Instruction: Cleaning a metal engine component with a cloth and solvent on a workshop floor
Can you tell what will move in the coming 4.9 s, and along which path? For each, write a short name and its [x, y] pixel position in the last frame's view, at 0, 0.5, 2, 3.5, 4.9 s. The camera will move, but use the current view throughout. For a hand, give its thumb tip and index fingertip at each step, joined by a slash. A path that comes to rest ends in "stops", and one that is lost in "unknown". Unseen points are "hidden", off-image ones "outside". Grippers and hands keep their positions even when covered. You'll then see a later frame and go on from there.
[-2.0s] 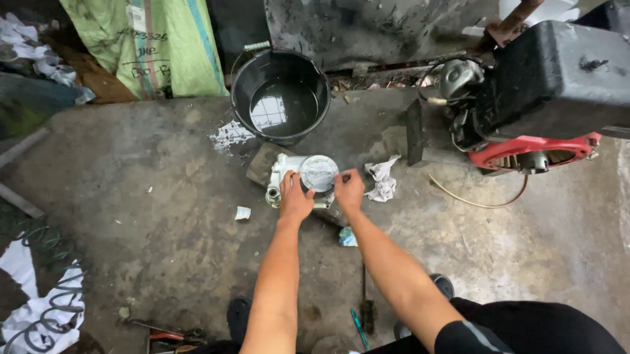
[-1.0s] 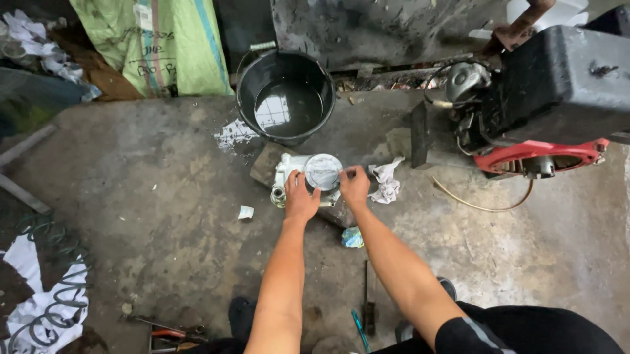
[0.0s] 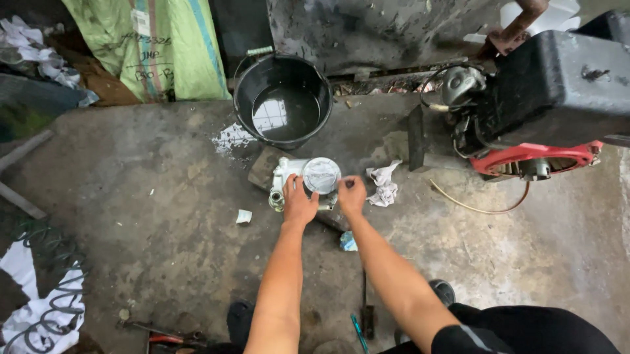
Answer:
small dark scrubbing piece: [348, 183] [349, 175] [370, 231] [367, 239] [343, 183]
left hand: [316, 195]/[302, 178] [320, 196]/[303, 179] [322, 213]/[303, 170] [312, 213]/[312, 169] [325, 207]/[306, 168]
right hand: [340, 179]/[344, 181] [340, 170]/[345, 172] [368, 225]/[368, 228] [367, 238]/[366, 237] [334, 180]/[338, 179]

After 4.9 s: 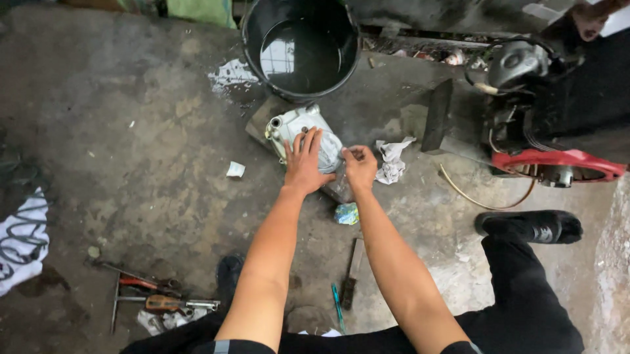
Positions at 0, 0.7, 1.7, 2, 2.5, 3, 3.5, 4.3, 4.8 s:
small dark scrubbing piece: [354, 154] [349, 166] [353, 156] [352, 157] [353, 154] [347, 165] stops
right hand: [345, 149]/[349, 148] [338, 162]/[342, 163] [344, 148]/[348, 150] [343, 149]/[347, 151] [342, 147]/[349, 149] [338, 158]/[343, 159] stops

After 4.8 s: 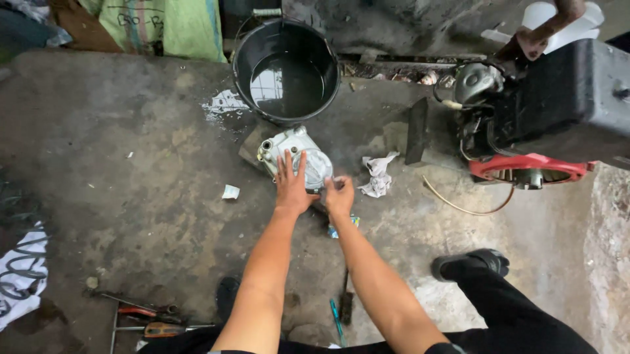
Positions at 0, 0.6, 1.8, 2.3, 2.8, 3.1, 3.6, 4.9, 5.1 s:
small dark scrubbing piece: [337, 185] [339, 168] [340, 167] [337, 178] [336, 185] [338, 179] [336, 187] [354, 194] [348, 204]
right hand: [327, 178]/[334, 180] [330, 163]/[337, 163] [330, 162]/[337, 163] [328, 174]/[335, 176] [328, 179]/[334, 180] [329, 174]/[335, 176] [326, 181]/[332, 183] [346, 193]/[349, 188] [347, 206]/[347, 201]

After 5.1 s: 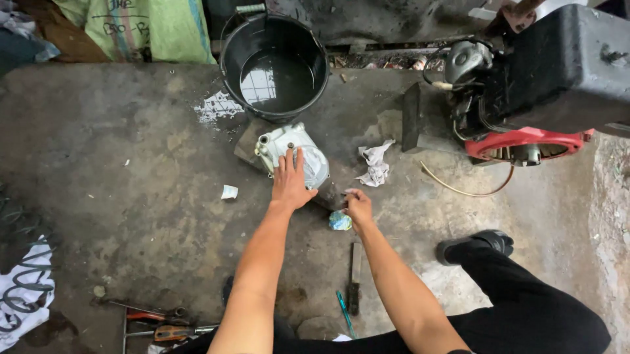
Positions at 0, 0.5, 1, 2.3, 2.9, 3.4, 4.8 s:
small dark scrubbing piece: [348, 195] [347, 176] [335, 169] [332, 167] [331, 166] [330, 164] [329, 160]
left hand: [316, 193]/[298, 150] [303, 196]/[313, 151] [311, 203]/[312, 152] [308, 198]/[310, 152] [305, 197]/[310, 151] [303, 196]/[310, 152] [316, 192]/[311, 151]
right hand: [346, 197]/[346, 191] [338, 175]/[340, 171] [325, 169]/[330, 166] [320, 166]/[324, 162] [320, 166]/[324, 162] [319, 161]/[323, 158] [319, 159]/[325, 157]

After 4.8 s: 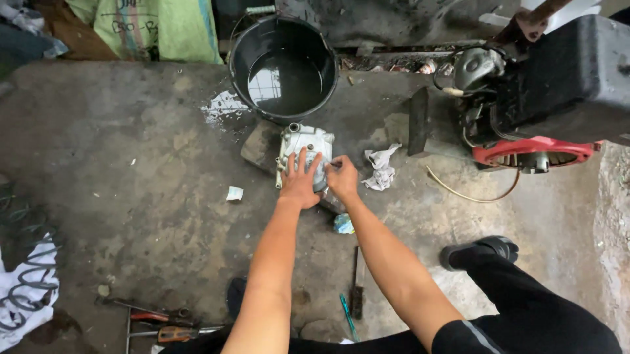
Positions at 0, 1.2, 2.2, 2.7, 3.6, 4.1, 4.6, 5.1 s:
small dark scrubbing piece: [336, 164] [337, 171] [337, 177] [337, 185] [336, 181] [336, 176] [336, 185] [336, 186]
right hand: [326, 163]/[332, 161] [329, 168]/[334, 167] [328, 171]/[337, 170] [327, 181]/[335, 180] [327, 179]/[334, 176] [328, 173]/[334, 170] [326, 180]/[333, 178] [327, 181]/[333, 180]

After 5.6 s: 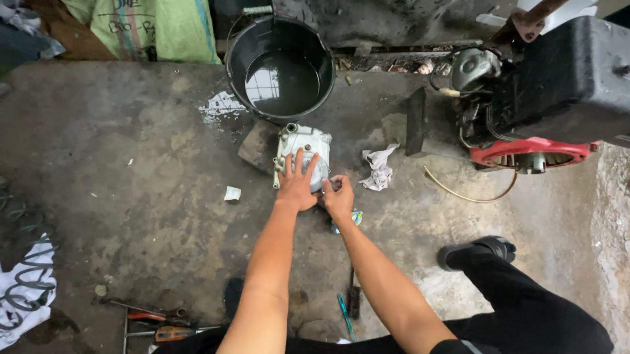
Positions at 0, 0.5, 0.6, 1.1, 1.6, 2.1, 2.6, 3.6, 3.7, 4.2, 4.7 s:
small dark scrubbing piece: [334, 185] [335, 182] [335, 171] [334, 168] [334, 168] [333, 169] [333, 176] [331, 187] [333, 175] [335, 169] [335, 167]
right hand: [326, 178]/[333, 178] [325, 176]/[333, 175] [325, 167]/[332, 165] [325, 163]/[332, 162] [324, 163]/[332, 162] [324, 165]/[331, 164] [326, 174]/[332, 172] [325, 181]/[331, 180] [327, 172]/[332, 170] [326, 164]/[333, 162] [325, 164]/[332, 161]

